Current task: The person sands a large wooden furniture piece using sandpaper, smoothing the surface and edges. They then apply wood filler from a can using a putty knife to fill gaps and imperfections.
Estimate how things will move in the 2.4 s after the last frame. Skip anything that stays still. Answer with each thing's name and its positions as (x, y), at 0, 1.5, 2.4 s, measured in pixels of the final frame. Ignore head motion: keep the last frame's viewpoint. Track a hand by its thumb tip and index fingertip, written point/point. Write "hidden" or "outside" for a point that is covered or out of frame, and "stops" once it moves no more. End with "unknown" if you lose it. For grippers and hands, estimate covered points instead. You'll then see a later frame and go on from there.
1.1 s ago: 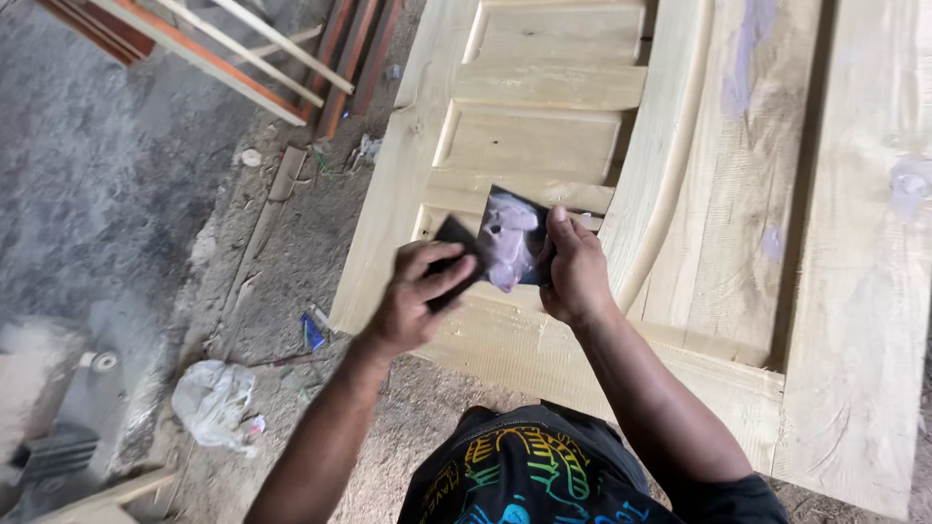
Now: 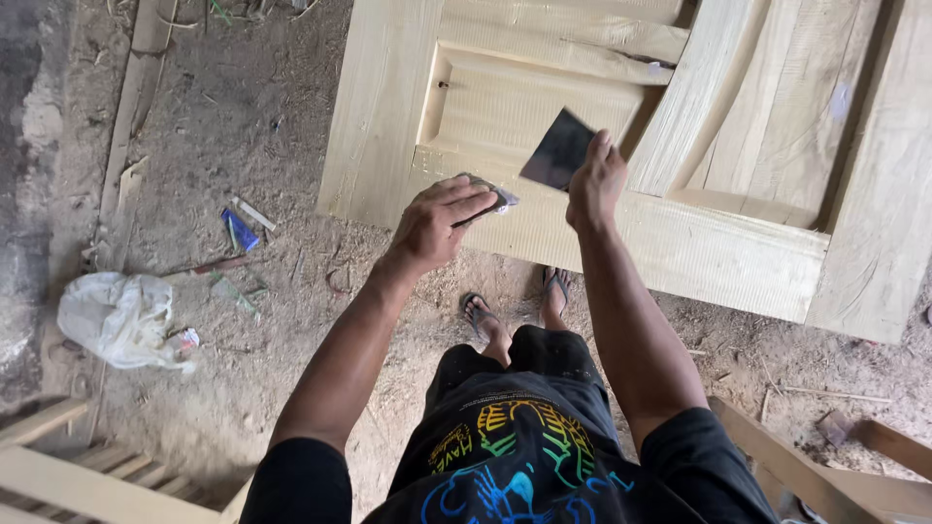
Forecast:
dark metal scraper blade: (486, 199) (495, 208) (716, 80)
wide dark metal scraper blade: (561, 151) (711, 215) (770, 19)
left hand: (481, 219)/(496, 205) (484, 217)/(491, 200) (688, 109)/(733, 73)
right hand: (601, 139)/(580, 166) (768, 218)/(737, 201) (832, 5)/(789, 11)

